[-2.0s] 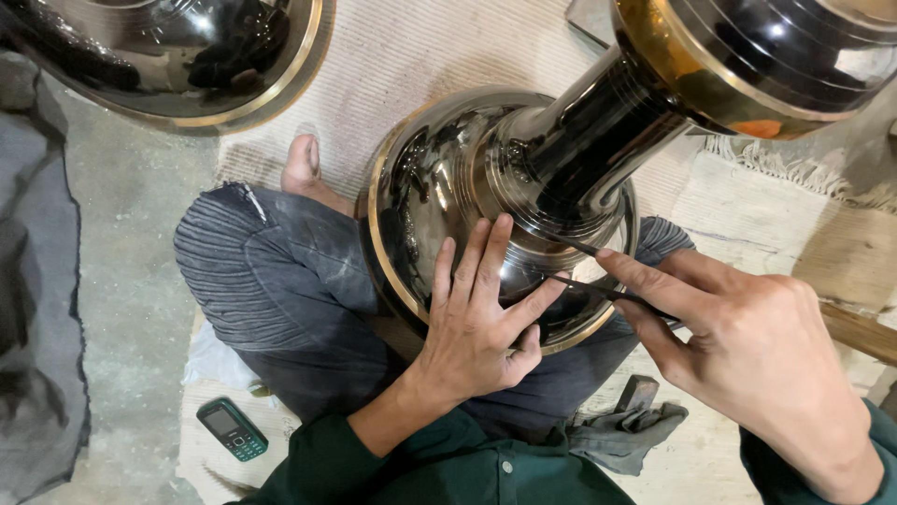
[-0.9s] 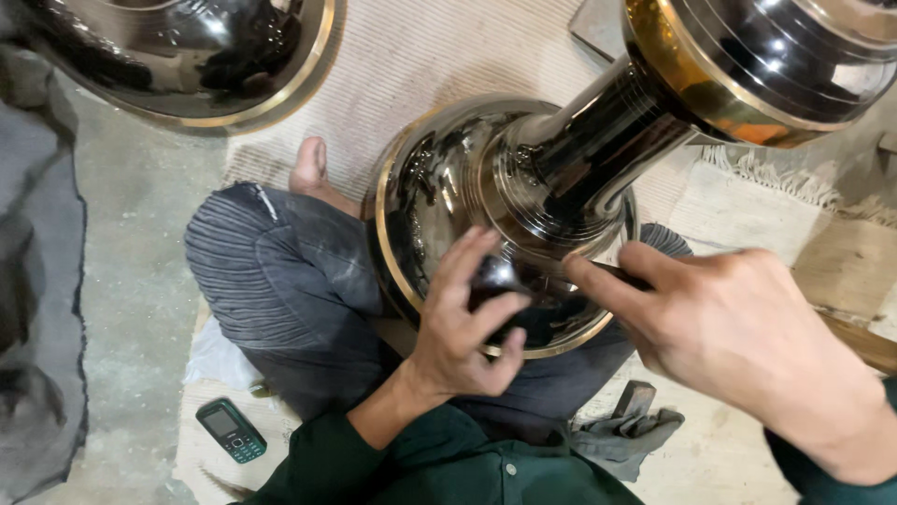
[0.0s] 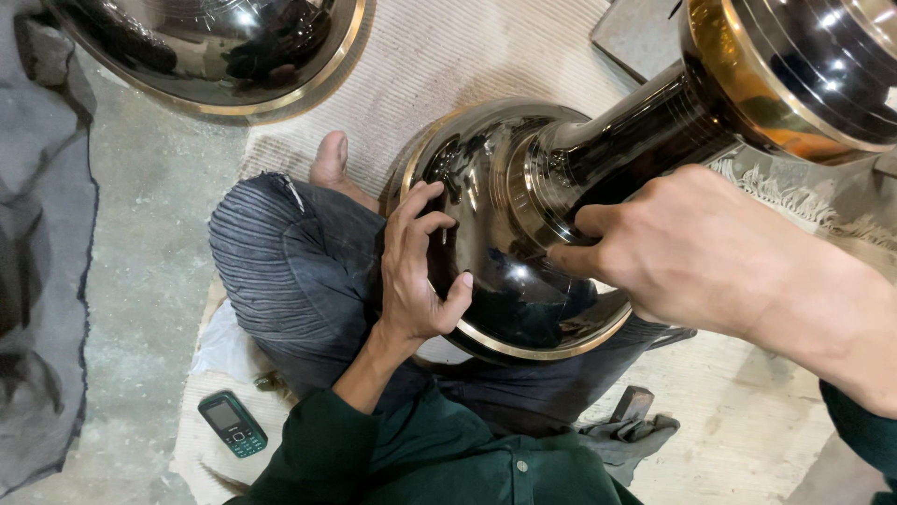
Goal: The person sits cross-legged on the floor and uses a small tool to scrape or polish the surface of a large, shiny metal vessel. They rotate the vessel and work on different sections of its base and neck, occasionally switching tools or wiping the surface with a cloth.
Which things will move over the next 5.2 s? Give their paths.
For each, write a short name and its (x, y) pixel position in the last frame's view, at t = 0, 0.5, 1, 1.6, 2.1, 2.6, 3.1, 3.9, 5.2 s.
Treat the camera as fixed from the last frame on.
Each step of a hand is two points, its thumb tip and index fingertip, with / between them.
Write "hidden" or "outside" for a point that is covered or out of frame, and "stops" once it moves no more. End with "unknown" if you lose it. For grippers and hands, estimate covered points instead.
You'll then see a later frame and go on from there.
dark metal divider compass: hidden hidden hidden hidden hidden hidden hidden (638, 267) (648, 286)
right hand: (612, 257)/(540, 247) (609, 262)/(558, 251) (622, 263)/(553, 242) (625, 263)/(551, 246) (628, 266)/(559, 248) (632, 268)/(561, 248) (618, 258)/(565, 243) (656, 293)/(580, 246) (643, 316)/(633, 255)

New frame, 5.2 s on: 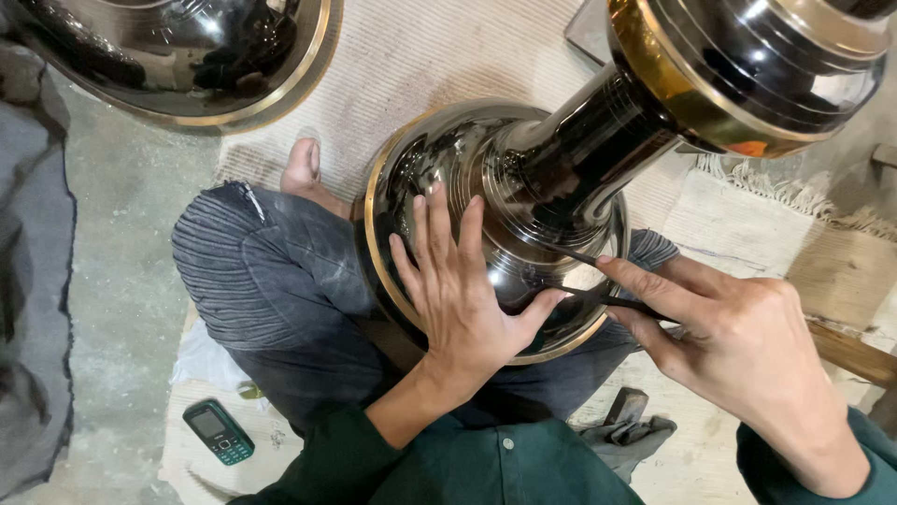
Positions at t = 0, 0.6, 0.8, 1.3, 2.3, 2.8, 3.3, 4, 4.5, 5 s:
large shiny black and gold metal vase: (591, 147) (590, 146) (588, 144) (606, 138) (599, 140) (601, 137) (604, 142) (606, 158) (595, 141) (596, 141)
dark metal divider compass: (619, 290) (618, 290) (610, 283) hidden hidden hidden hidden (647, 308) (642, 295) (622, 290)
left hand: (558, 289)/(469, 199) (558, 289)/(471, 199) (553, 295)/(468, 202) (533, 310)/(434, 212) (532, 309)/(434, 212) (531, 308)/(434, 212) (507, 268)/(457, 171) (684, 159)/(647, 35) (538, 312)/(525, 275) (548, 341)/(553, 279)
right hand: (616, 322)/(603, 259) (615, 315)/(598, 259) (624, 312)/(578, 252) (609, 264)/(521, 243) (585, 260)/(528, 248) (580, 257)/(535, 241) (603, 251)/(546, 243) (633, 324)/(615, 269) (616, 311)/(608, 250) (604, 306)/(595, 247)

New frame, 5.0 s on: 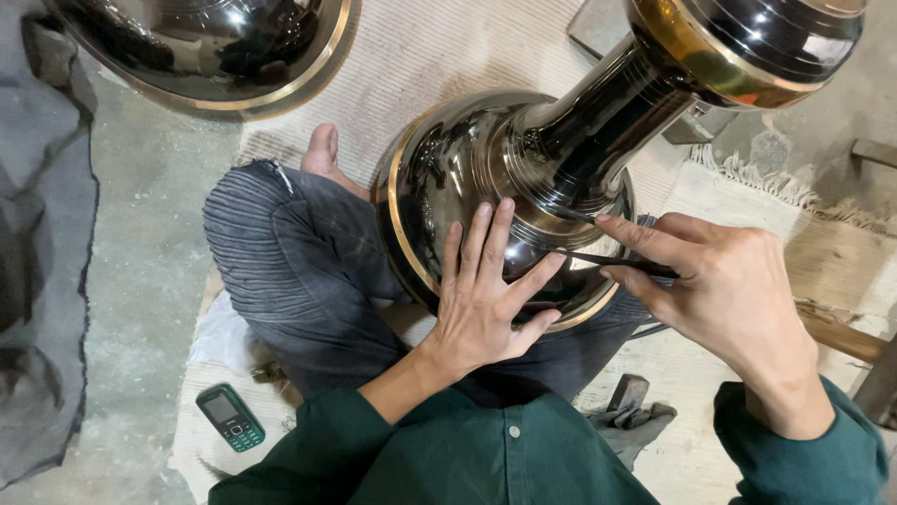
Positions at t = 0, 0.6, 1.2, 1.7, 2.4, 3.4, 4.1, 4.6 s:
dark metal divider compass: (628, 257) (625, 256) (619, 252) (613, 248) hidden hidden (658, 274) (642, 258)
left hand: (556, 316)/(562, 255) (557, 316)/(561, 254) (524, 307)/(524, 289) (565, 313)/(563, 254) (516, 302)/(503, 292) (510, 298)/(499, 287) (653, 161)/(654, 56) (552, 200)/(511, 98)
right hand: (611, 274)/(603, 218) (614, 274)/(598, 222) (602, 258)/(555, 211) (612, 263)/(571, 206) (586, 220)/(520, 208) (590, 209)/(535, 206) (636, 294)/(612, 237) (621, 277)/(621, 222)

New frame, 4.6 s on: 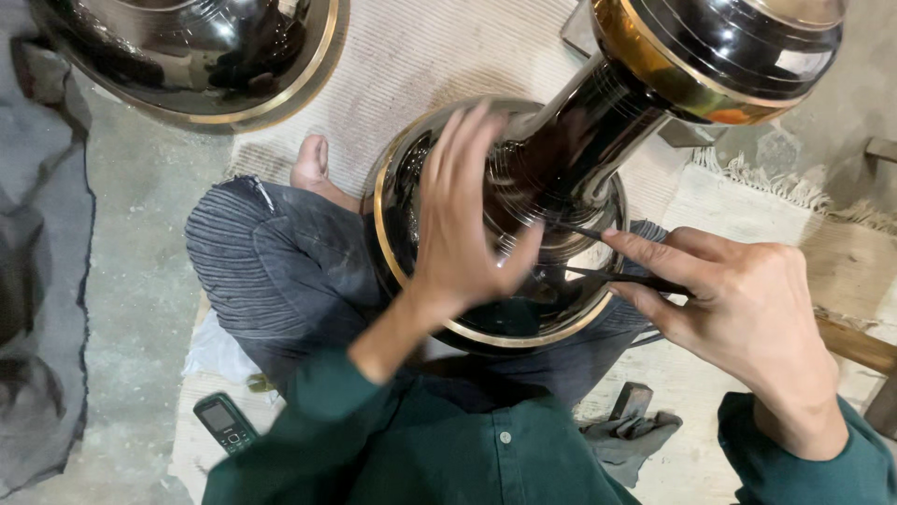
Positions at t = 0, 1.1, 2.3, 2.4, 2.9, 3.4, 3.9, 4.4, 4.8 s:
large shiny black and gold metal vase: (583, 137) (585, 145) (595, 141) (602, 142) (607, 131) stops
dark metal divider compass: (634, 274) (616, 275) (609, 253) (603, 253) hidden hidden hidden (624, 259) (646, 281)
left hand: (541, 214)/(495, 112) (555, 279)/(487, 194) (549, 275)/(477, 194) (551, 278)/(470, 195) (549, 277)/(451, 193) (547, 276)/(450, 191) (543, 276)/(453, 189) (658, 169)/(670, 55) (693, 156)/(658, 52)
right hand: (613, 292)/(612, 236) (612, 302)/(599, 241) (622, 287)/(569, 236) (623, 278)/(558, 235) (593, 235)/(533, 225) (582, 225)/(532, 225) (599, 222)/(534, 219) (629, 289)/(580, 234) (640, 303)/(625, 251)

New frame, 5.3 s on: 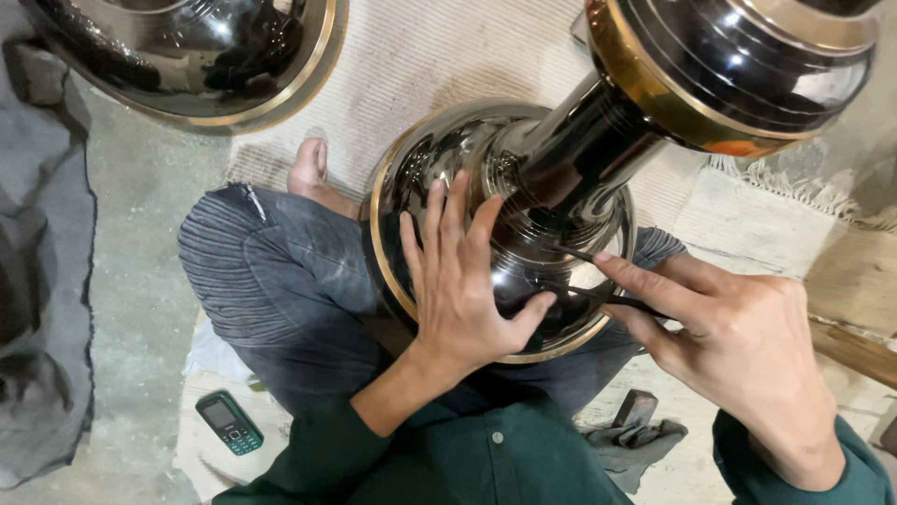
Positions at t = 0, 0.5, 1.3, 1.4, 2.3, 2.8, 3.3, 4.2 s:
large shiny black and gold metal vase: (589, 146) (593, 147) (599, 142) (599, 138) (597, 137) (596, 136) (595, 166) (582, 157)
dark metal divider compass: (625, 295) (615, 292) hidden hidden hidden (591, 250) (676, 348) (514, 395)
left hand: (548, 295)/(492, 196) (553, 291)/(488, 198) (515, 300)/(421, 198) (510, 299)/(415, 199) unknown
right hand: (605, 315)/(601, 256) (600, 314)/(592, 258) (603, 265)/(526, 236) (590, 251)/(513, 235) (575, 222)/(525, 227) (602, 272)/(538, 229) (624, 358)/(642, 333) (480, 397)/(502, 391)

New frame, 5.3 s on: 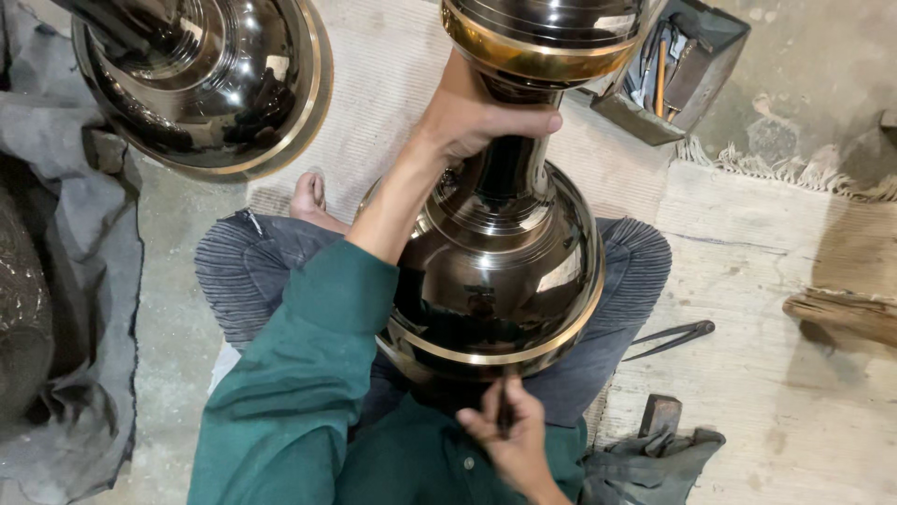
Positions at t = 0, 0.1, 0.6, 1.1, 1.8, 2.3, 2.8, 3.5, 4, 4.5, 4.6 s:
dark metal divider compass: (505, 404) (470, 419) (596, 370) (612, 356) (515, 199) (516, 197) (516, 196) (527, 208) (529, 212) stops
left hand: (552, 129)/(546, 63) (543, 133)/(546, 73) (476, 236)/(481, 201) (527, 340)/(543, 320) (496, 245)/(501, 224) (491, 243)/(495, 223) (491, 246)/(496, 215) (496, 253)/(497, 219) stops
right hand: (462, 406)/(493, 416) (428, 431)/(446, 397) (544, 389)/(568, 367) (599, 416)/(606, 335) (539, 254)/(544, 230) (540, 250)/(542, 225) (539, 248)/(539, 226) (542, 255)/(538, 235) stops

